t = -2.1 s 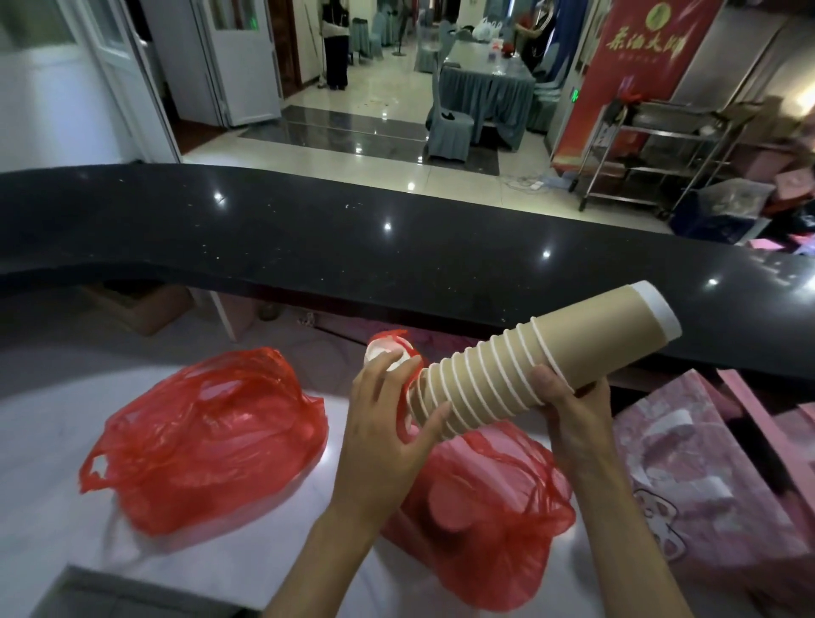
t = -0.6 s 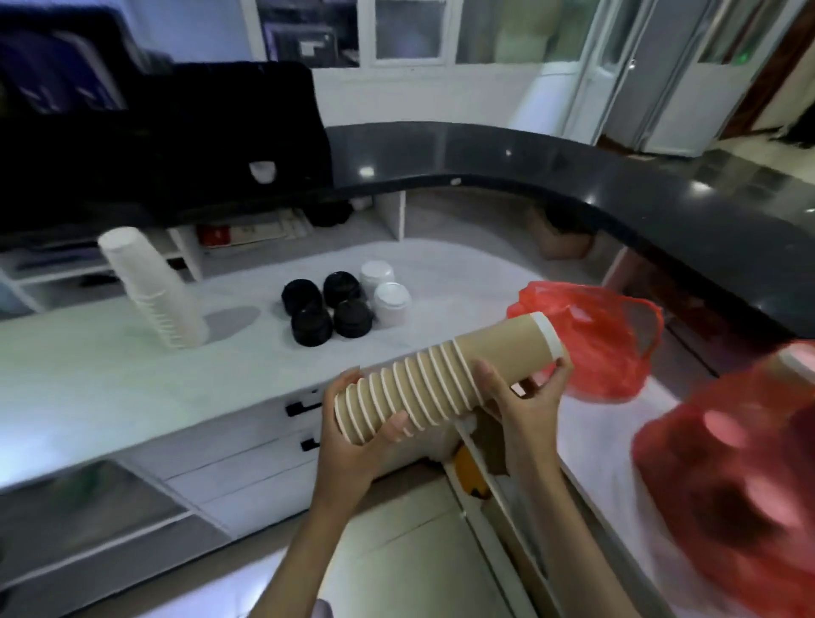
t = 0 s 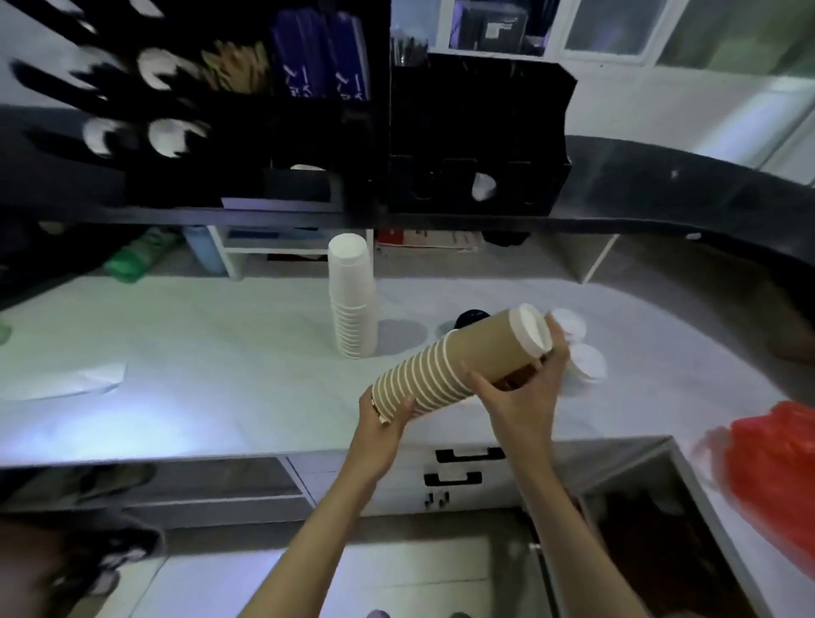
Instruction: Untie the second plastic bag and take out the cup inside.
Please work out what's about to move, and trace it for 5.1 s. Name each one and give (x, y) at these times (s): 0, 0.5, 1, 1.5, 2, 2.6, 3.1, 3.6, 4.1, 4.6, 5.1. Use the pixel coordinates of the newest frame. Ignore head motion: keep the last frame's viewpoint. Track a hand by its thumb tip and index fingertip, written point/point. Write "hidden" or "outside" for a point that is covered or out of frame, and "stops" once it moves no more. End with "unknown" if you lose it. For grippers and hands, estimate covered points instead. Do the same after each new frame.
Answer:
tall stack of tan paper cups: (461, 364) (431, 305) (406, 296) stops
left hand: (414, 397)/(381, 378) (402, 350)/(409, 352) (402, 345)/(407, 340) (402, 358)/(406, 349) (553, 448)/(557, 440) outside outside outside outside outside outside
right hand: (463, 372)/(543, 317) (421, 310)/(463, 251) (394, 304)/(425, 251) (426, 334)/(440, 311) (625, 523)/(635, 514) outside outside outside outside outside outside

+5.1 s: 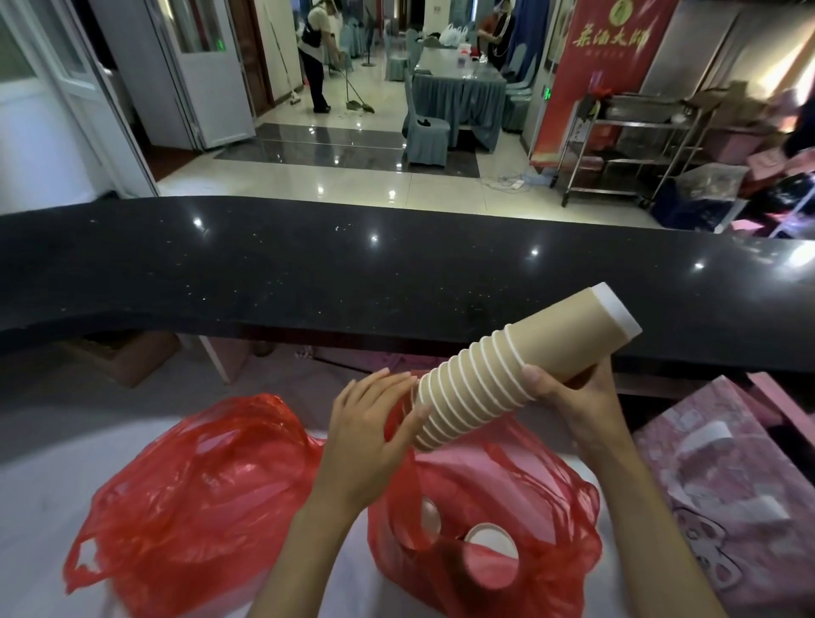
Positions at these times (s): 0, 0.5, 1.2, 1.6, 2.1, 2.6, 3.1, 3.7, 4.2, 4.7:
tall stack of tan paper cups: (525, 366) (489, 346) (403, 346) (362, 406) outside hidden hidden hidden hidden hidden
left hand: (424, 403)/(420, 377) (402, 390)/(375, 349) (332, 405)/(288, 366) (272, 524)/(201, 458) unknown
right hand: (517, 379)/(546, 331) (515, 347)/(514, 318) (434, 341)/(520, 276) (400, 418)/(466, 355) outside unknown

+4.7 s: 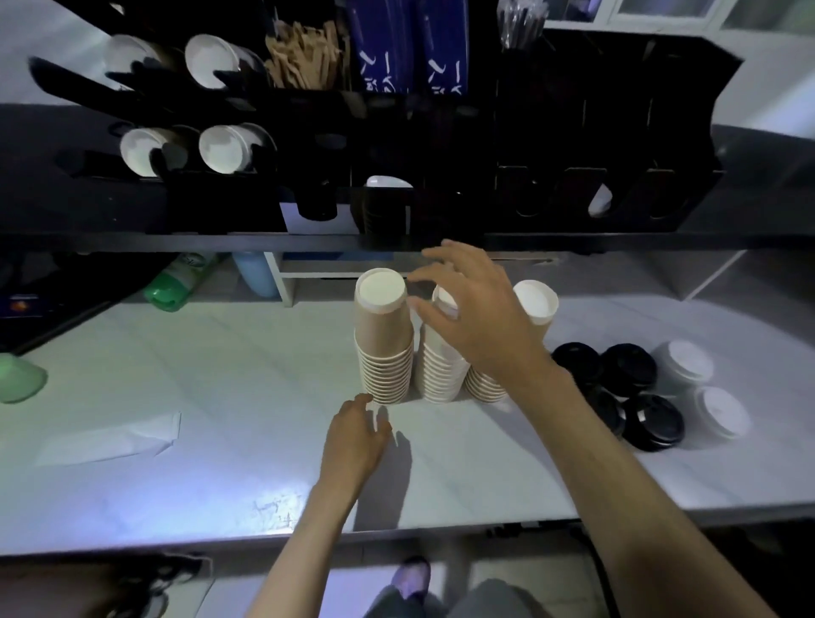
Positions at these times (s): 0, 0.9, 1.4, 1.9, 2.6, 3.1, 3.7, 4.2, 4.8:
stack of black paper cups: outside outside outside outside outside outside hidden outside (581, 532)
left hand: (385, 415)/(374, 397) outside outside outside outside outside outside outside (570, 552)/(518, 474)
right hand: (416, 301)/(417, 279) outside outside outside outside outside unknown

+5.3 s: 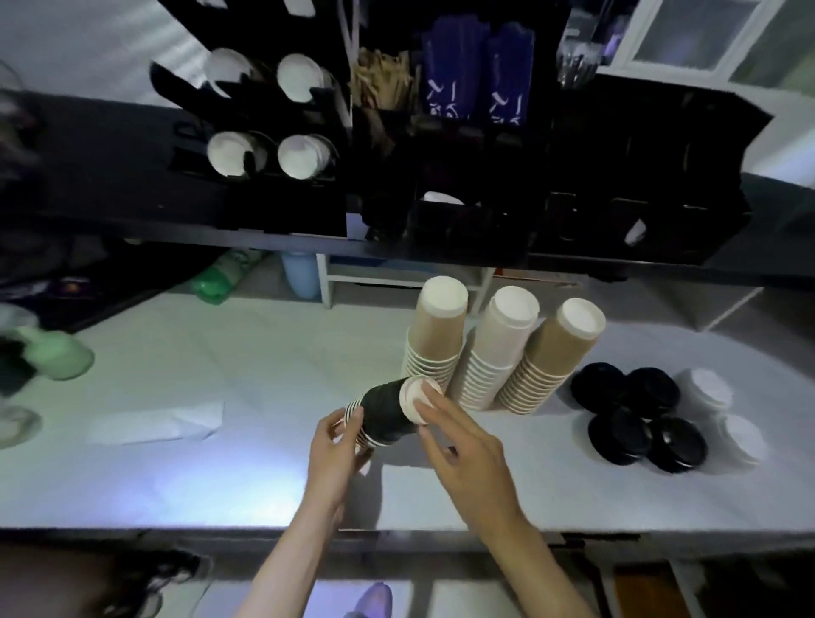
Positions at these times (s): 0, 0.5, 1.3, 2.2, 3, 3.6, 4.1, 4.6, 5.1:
stack of black paper cups: (391, 412) (367, 373) (375, 373) stops
left hand: (361, 413)/(355, 413) (345, 369)/(366, 369) (365, 441)/(360, 423) outside outside outside outside outside outside
right hand: (422, 432)/(415, 398) (369, 410)/(358, 352) (437, 454)/(436, 412) outside outside outside unknown

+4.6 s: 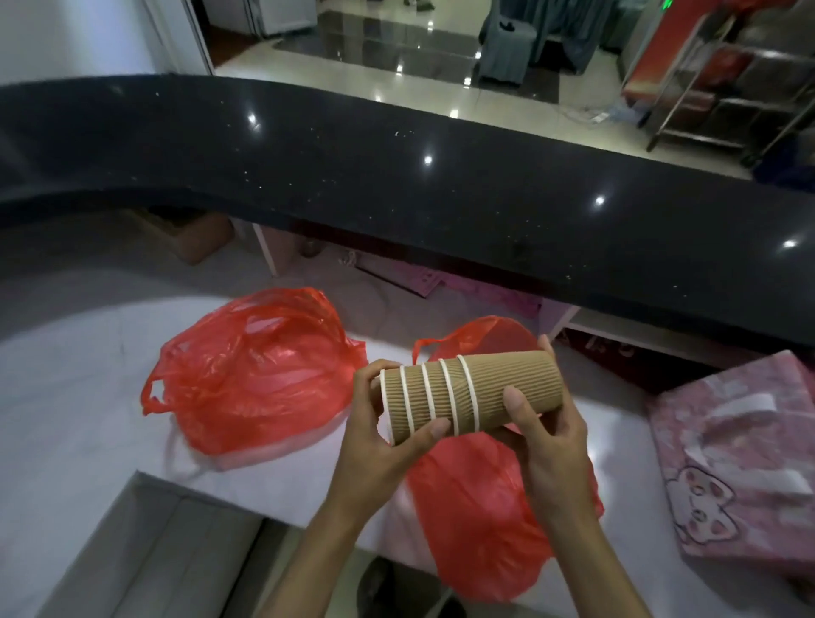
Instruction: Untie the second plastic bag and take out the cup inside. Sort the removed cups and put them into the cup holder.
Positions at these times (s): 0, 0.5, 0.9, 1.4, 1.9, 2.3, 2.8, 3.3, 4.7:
stack of ribbed brown paper cups: (471, 395) (380, 428) outside outside hidden hidden hidden hidden hidden
left hand: (445, 426)/(401, 372) (343, 486)/(288, 418) outside outside unknown
right hand: (507, 396)/(543, 342) (408, 435)/(441, 364) outside/(329, 564) unknown

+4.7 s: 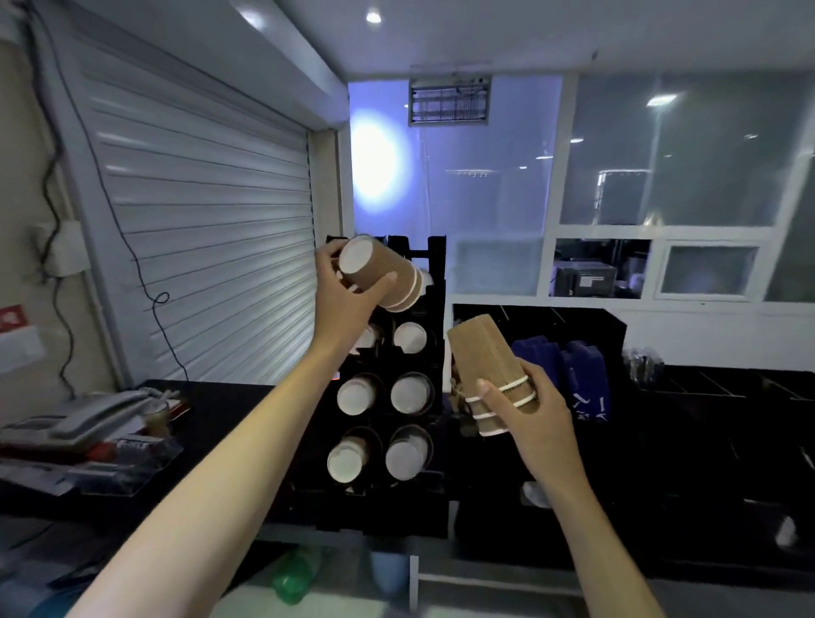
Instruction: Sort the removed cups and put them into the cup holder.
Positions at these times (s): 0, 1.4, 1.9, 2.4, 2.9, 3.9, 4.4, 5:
stack of ribbed brown paper cups: (490, 376) (492, 352) (489, 359) (497, 354) (440, 349) (416, 257) (416, 267) (413, 270)
short stack of ribbed brown paper cups: (381, 274) (424, 271) (425, 268) (417, 280) (417, 280) hidden hidden hidden
left hand: (393, 280)/(354, 249) (426, 282)/(420, 254) (423, 282)/(420, 250) (464, 314)/(442, 290) (454, 350)/(419, 311) (423, 279)/(411, 226) (423, 282)/(410, 246) (395, 322)/(401, 279)
right hand: (481, 386)/(502, 359) (484, 368)/(499, 344) (480, 374)/(497, 350) (476, 376)/(520, 359) (441, 407)/(474, 344) (439, 372)/(442, 333) (439, 378)/(442, 333) (440, 393)/(441, 348)

